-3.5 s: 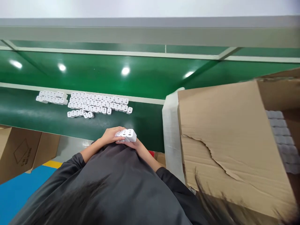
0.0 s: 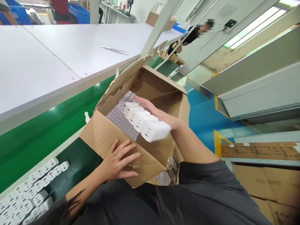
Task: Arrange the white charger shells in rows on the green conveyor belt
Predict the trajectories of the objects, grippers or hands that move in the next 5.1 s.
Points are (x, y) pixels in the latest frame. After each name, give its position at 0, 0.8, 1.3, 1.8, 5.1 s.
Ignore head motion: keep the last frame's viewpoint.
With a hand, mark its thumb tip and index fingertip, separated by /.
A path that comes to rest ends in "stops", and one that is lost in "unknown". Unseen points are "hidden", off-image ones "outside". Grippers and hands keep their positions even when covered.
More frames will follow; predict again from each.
row of white charger shells: (144, 121) (96, 215) (74, 191) (69, 181) (60, 184)
torn cardboard box: (138, 122) (140, 125) (140, 125) (140, 125) (143, 115)
left hand: (137, 173)/(138, 153) outside/(94, 196) (74, 198)/(70, 190) (67, 185)/(63, 177) (140, 167)/(144, 153)

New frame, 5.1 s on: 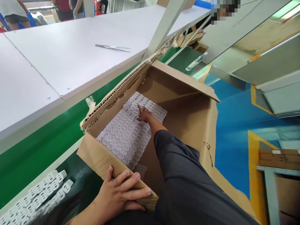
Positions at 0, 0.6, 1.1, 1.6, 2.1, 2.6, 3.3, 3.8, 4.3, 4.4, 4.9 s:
row of white charger shells: (140, 113) (203, 196) outside (81, 207) (76, 200) (76, 198) (57, 216) (59, 213) stops
torn cardboard box: (150, 128) (147, 138) (141, 149) (141, 149) (141, 149) (141, 149) (141, 149) (145, 138) (149, 137) (149, 133) (151, 129)
left hand: (143, 206)/(149, 190) (139, 219)/(141, 193) outside outside/(66, 218) (69, 219)/(66, 206) (69, 219)/(66, 205) (70, 224)/(62, 209) outside/(137, 207) (132, 201)/(139, 194) (131, 198)/(139, 195) (122, 189)/(139, 197)
right hand: (136, 116)/(139, 109) outside/(164, 153) outside/(66, 222) outside (82, 213)/(78, 195) (73, 214)/(76, 198) (91, 214)/(86, 207) outside (134, 114)/(130, 102) (134, 115)/(130, 106) (137, 115)/(132, 106)

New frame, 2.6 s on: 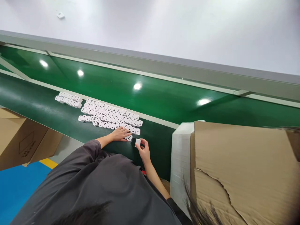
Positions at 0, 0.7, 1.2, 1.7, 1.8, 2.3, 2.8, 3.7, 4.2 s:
row of white charger shells: (127, 137) (125, 132) stops
row of white charger shells: hidden hidden hidden outside outside outside outside outside (221, 194)
torn cardboard box: (251, 175) (251, 175) outside outside outside outside outside outside outside
left hand: (128, 140)/(131, 134) (144, 145)/(148, 135) (242, 222)/outside (219, 205)/(266, 221) (218, 202)/(263, 221) (200, 184)/(249, 218) (202, 185)/(246, 220) (223, 202)/(267, 214) (187, 174)/(205, 157)
right hand: (136, 143)/(139, 139) (147, 157)/(146, 151) unknown

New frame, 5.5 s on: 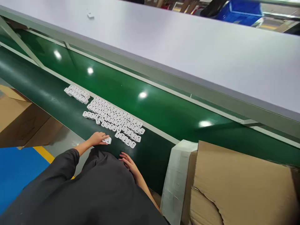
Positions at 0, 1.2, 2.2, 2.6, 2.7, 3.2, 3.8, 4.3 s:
row of white charger shells: (104, 139) hidden hidden hidden hidden hidden (90, 119) (90, 119)
row of white charger shells: hidden hidden hidden outside outside (197, 199) (121, 149) (103, 130)
torn cardboard box: (246, 191) (246, 191) outside outside outside outside stops
left hand: (107, 143)/(108, 136) (192, 170)/(213, 168) (206, 210)/(225, 221) (211, 218)/outside (213, 218)/outside (164, 188)/(186, 175) (119, 154)/(122, 144) (106, 135)/(108, 129)
right hand: (123, 157)/(122, 152) outside unknown

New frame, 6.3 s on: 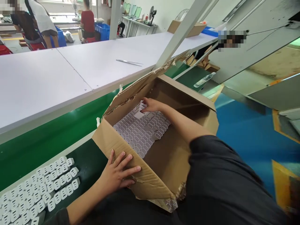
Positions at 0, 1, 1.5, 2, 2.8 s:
row of white charger shells: (141, 109) outside (51, 224) outside hidden
left hand: (134, 181)/(139, 167) outside/(70, 208) (64, 218)/(63, 204) (79, 197)/(77, 190) (137, 184)/(141, 169)
right hand: (142, 111)/(141, 99) (64, 219)/(62, 219) (89, 213)/(89, 205) outside/(129, 221) unknown

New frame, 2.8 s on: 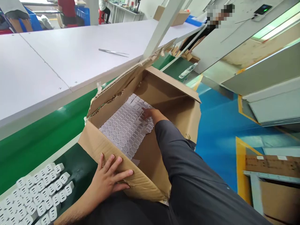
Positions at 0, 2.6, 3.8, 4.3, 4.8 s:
small bunch of white charger shells: hidden (62, 180) outside (72, 215) (70, 213)
small bunch of white charger shells: hidden (114, 119) hidden (81, 199) (77, 197)
left hand: (128, 184)/(131, 170) (64, 183)/(61, 174) outside (74, 222)/(75, 204) (69, 218)/(76, 202)

